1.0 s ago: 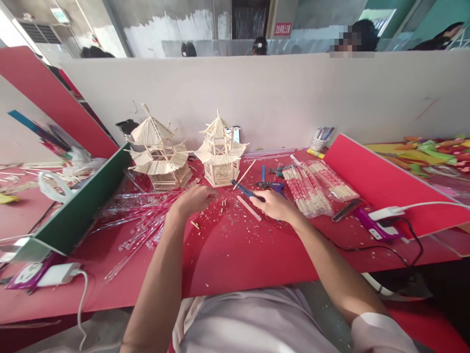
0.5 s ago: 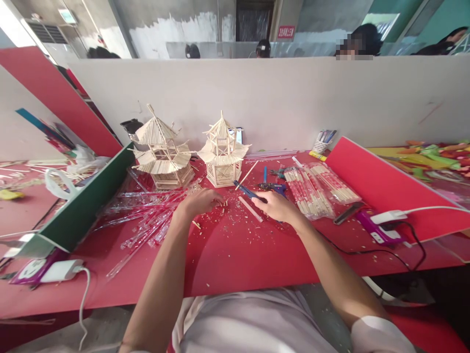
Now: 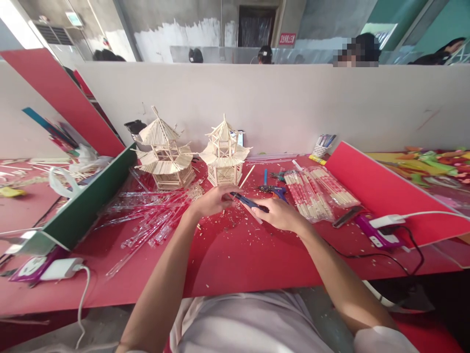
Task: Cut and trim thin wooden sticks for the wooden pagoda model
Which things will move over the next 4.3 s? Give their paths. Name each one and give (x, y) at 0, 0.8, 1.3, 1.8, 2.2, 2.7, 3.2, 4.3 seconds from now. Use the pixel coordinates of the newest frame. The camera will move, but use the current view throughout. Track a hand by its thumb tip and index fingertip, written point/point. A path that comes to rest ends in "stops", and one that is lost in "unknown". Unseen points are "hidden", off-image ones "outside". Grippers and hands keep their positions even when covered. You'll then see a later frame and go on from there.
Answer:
blue-handled cutting pliers: (245, 201) (239, 200) (249, 197) (264, 202) (257, 214) (251, 220) stops
thin wooden stick: (247, 176) (238, 175) (235, 172) (221, 185) (214, 184) (215, 186) (219, 185) (243, 180)
left hand: (235, 202)/(245, 193) (229, 200)/(237, 193) (232, 198)/(237, 191) (215, 204)/(219, 206) (213, 207)/(213, 209) stops
right hand: (254, 208)/(250, 211) (246, 206)/(254, 208) (247, 206)/(255, 207) (255, 205)/(264, 213) (247, 211)/(259, 209) (240, 201)/(243, 200) (231, 202)/(230, 206) (235, 191)/(237, 187)

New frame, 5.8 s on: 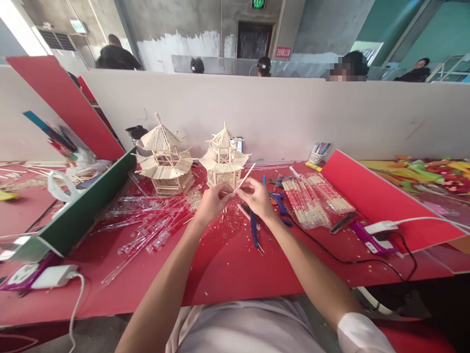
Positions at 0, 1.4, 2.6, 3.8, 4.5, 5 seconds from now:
blue-handled cutting pliers: (253, 224) (253, 224) (253, 224) (259, 222) (243, 198) (238, 203)
thin wooden stick: (245, 178) (249, 180) (242, 183) (235, 183) stops
left hand: (235, 194)/(233, 193) (234, 195)/(231, 198) (236, 199)/(233, 201) (232, 198)/(227, 198) (229, 197)/(225, 198) (226, 198)/(224, 199)
right hand: (234, 190)/(236, 185) (236, 187)/(238, 184) (231, 194)/(233, 190) (252, 219)/(266, 219) (254, 206)/(251, 203) (250, 208)/(245, 207)

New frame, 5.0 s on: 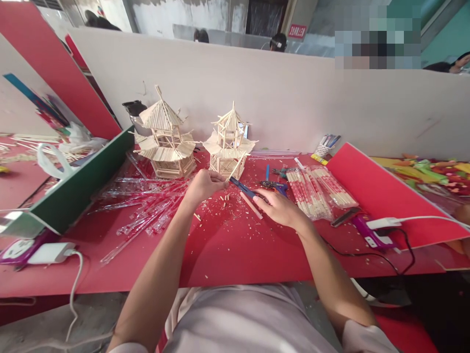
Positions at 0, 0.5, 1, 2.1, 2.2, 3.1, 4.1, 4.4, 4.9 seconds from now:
blue-handled cutting pliers: (245, 189) (239, 189) (236, 190) (237, 189) (241, 188) (242, 194) (252, 187) (263, 198) (257, 219)
thin wooden stick: (235, 170) (235, 172) (234, 173) (239, 173) (243, 170) (241, 171) (240, 169) (240, 189) (250, 183)
left hand: (228, 185)/(226, 185) (225, 188)/(224, 188) (222, 189)/(223, 189) (224, 186)/(226, 187) (221, 190)/(223, 190) (234, 193)/(243, 185) (234, 188)/(238, 183) (228, 198)/(232, 200) (235, 193)/(242, 196)
right hand: (254, 196)/(248, 195) (246, 197)/(246, 205) (244, 198)/(246, 207) (244, 198)/(248, 203) (247, 196)/(250, 202) (250, 201)/(256, 203) (255, 192)/(263, 196) (259, 199)/(272, 199) (248, 191)/(254, 190)

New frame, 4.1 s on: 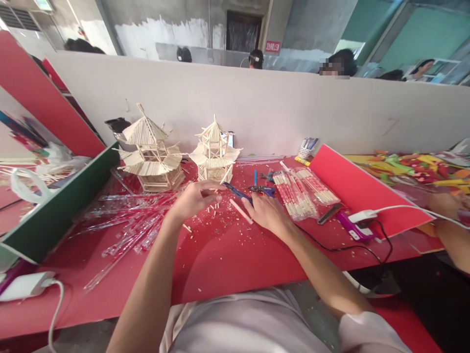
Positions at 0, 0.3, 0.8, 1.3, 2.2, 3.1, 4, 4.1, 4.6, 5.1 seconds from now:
blue-handled cutting pliers: (239, 194) (250, 204) (244, 226) stops
thin wooden stick: (226, 177) (229, 197) (238, 191) (236, 188) (229, 187) (233, 191) (229, 190) (228, 192) (226, 194) (227, 214)
left hand: (222, 197)/(226, 191) (218, 207)/(222, 209) (224, 201)/(230, 203) (207, 199)/(209, 193) (214, 204)/(217, 204) (211, 210)/(221, 213) (207, 210)/(219, 210) (207, 208)/(218, 209) (207, 208)/(217, 206) (215, 214)/(216, 215)
right hand: (244, 198)/(252, 201) (249, 204)/(262, 204) (237, 198)/(243, 197) (232, 183)/(231, 185) (227, 199)/(221, 199) (230, 197)/(226, 198) (229, 199)/(222, 193) (226, 201)/(222, 197) (224, 205)/(221, 201) (223, 209)/(221, 212)

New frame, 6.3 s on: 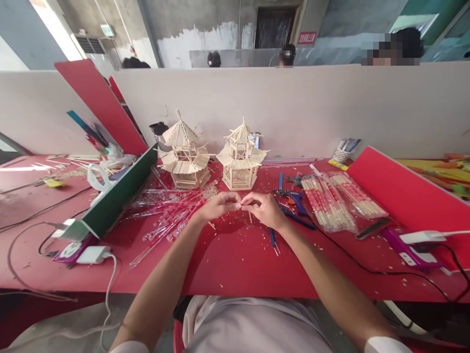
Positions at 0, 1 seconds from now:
left hand: (243, 207)/(239, 209) (234, 207)/(236, 206)
right hand: (239, 207)/(241, 205) (247, 198)/(247, 197)

